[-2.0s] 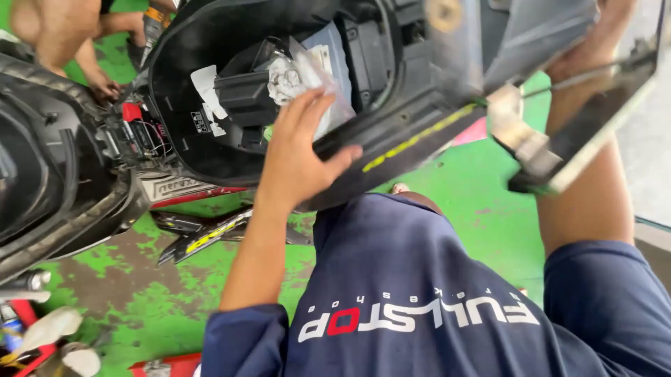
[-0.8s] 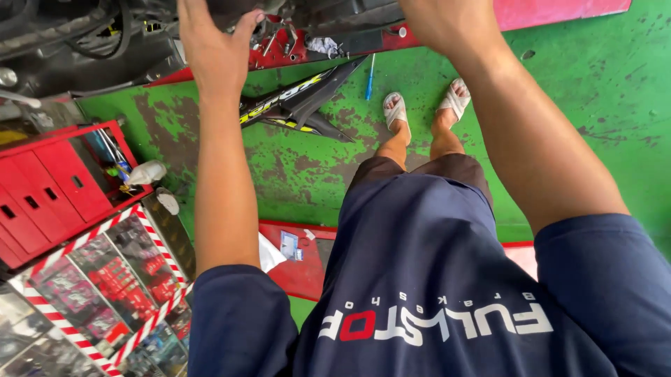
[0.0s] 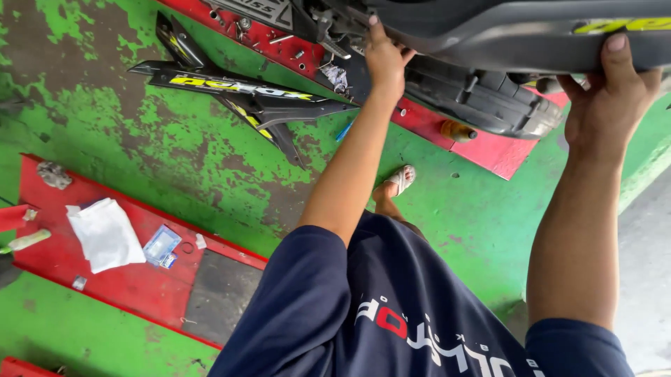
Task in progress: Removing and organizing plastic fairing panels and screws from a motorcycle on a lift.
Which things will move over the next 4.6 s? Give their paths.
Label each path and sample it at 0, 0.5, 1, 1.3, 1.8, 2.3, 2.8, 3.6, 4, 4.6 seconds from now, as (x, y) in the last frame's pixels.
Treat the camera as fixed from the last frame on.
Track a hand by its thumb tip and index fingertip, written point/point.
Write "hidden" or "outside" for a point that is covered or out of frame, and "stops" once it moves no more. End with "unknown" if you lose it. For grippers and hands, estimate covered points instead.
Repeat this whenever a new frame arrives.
grey rear fairing with storage tub: (524, 26) (523, 8) outside outside outside outside outside outside outside outside
left hand: (370, 19)/(382, 16) (373, 9)/(365, 19) (522, 4)/outside (522, 12)/outside (521, 11)/outside outside (618, 19)/outside outside outside outside
right hand: (612, 37)/(634, 29) (605, 39)/(630, 33) outside outside outside outside outside outside outside (669, 127)/(669, 115)

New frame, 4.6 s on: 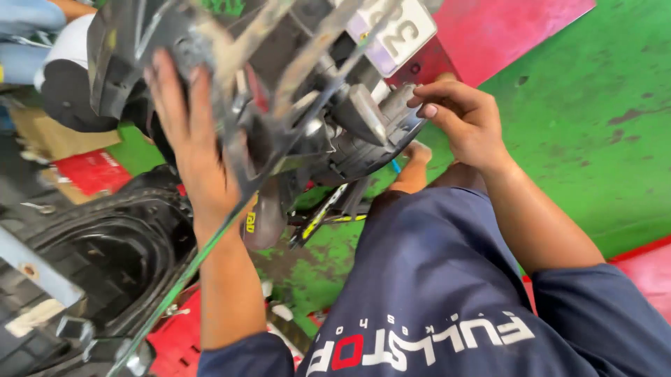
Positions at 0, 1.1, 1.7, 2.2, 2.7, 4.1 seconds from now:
grey rear fairing with storage tub: (199, 105) (238, 135) (252, 153) (227, 185) (243, 182) (230, 151)
left hand: (242, 140)/(209, 70) (285, 207)/(225, 213) (290, 227)/(248, 219) (271, 235)/(255, 216) (275, 208)/(281, 196) unknown
right hand: (426, 104)/(419, 90) (430, 120)/(414, 116) (325, 82)/(320, 62) (272, 225)/(235, 178) (263, 238)/(243, 193) (267, 242)/(261, 199)

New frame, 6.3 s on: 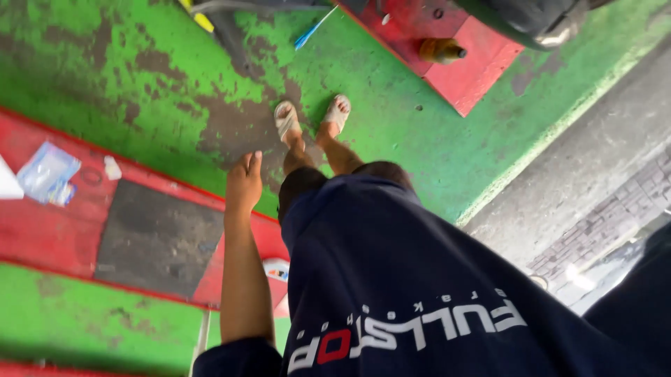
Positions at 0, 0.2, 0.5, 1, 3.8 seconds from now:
left hand: (255, 153)/(256, 157) (239, 151)/(238, 153) (219, 155)/(219, 163) unknown

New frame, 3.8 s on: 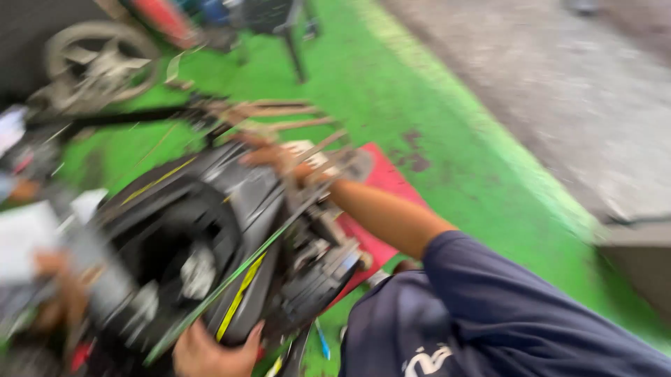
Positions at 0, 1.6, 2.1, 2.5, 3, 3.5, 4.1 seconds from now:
grey rear fairing with storage tub: (194, 241) (192, 222) (188, 226) (187, 226) (182, 242) (190, 253) (191, 249)
right hand: (273, 159)/(241, 143) (240, 176)/(223, 132) (241, 175)/(222, 133) (237, 165)/(218, 131) (256, 178)/(239, 158) (256, 161)/(237, 141) (253, 165)/(236, 128)

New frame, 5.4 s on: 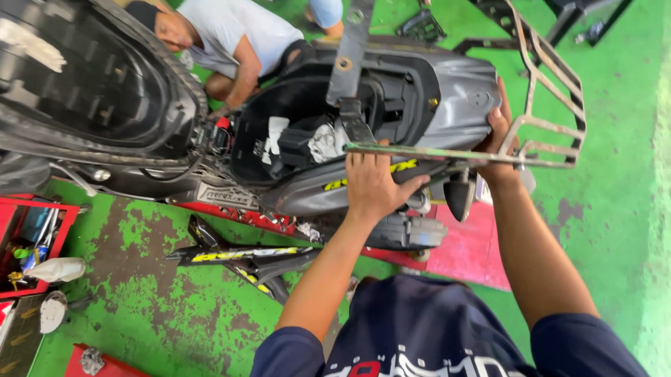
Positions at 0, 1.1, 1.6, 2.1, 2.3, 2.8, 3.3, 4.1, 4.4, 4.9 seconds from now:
grey rear fairing with storage tub: (362, 126) (357, 123) (357, 120) (360, 112) (361, 105) (374, 93) (372, 90) (369, 92) (368, 90) (369, 86)
metal luggage rack: (529, 99) (529, 99) (523, 91) (524, 102) (517, 71) (526, 72) stops
left hand: (428, 180)/(387, 143) (415, 165)/(385, 138) (417, 98)/(383, 99) (410, 107)/(376, 113) (413, 103)/(374, 114) (403, 95)/(364, 107) (403, 95)/(362, 105) stops
right hand: (499, 109)/(503, 78) (493, 185)/(495, 171) (499, 85)/(540, 76) (502, 103)/(494, 100) (507, 104)/(499, 108) (504, 95)/(497, 104) (497, 95)/(500, 106) stops

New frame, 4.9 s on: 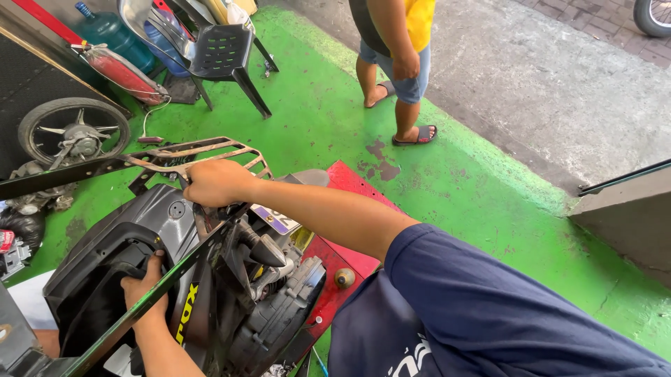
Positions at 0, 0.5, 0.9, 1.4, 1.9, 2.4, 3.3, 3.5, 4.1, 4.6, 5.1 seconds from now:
left hand: (158, 251)/(140, 281) (155, 252)/(140, 279) (156, 251)/(138, 280) (154, 251)/(135, 279) (154, 251)/(139, 278) (154, 252)/(138, 278) (154, 251)/(139, 279) (154, 250)/(137, 277) (162, 280)/(169, 284) (160, 276)/(158, 278) (161, 283)/(165, 289)

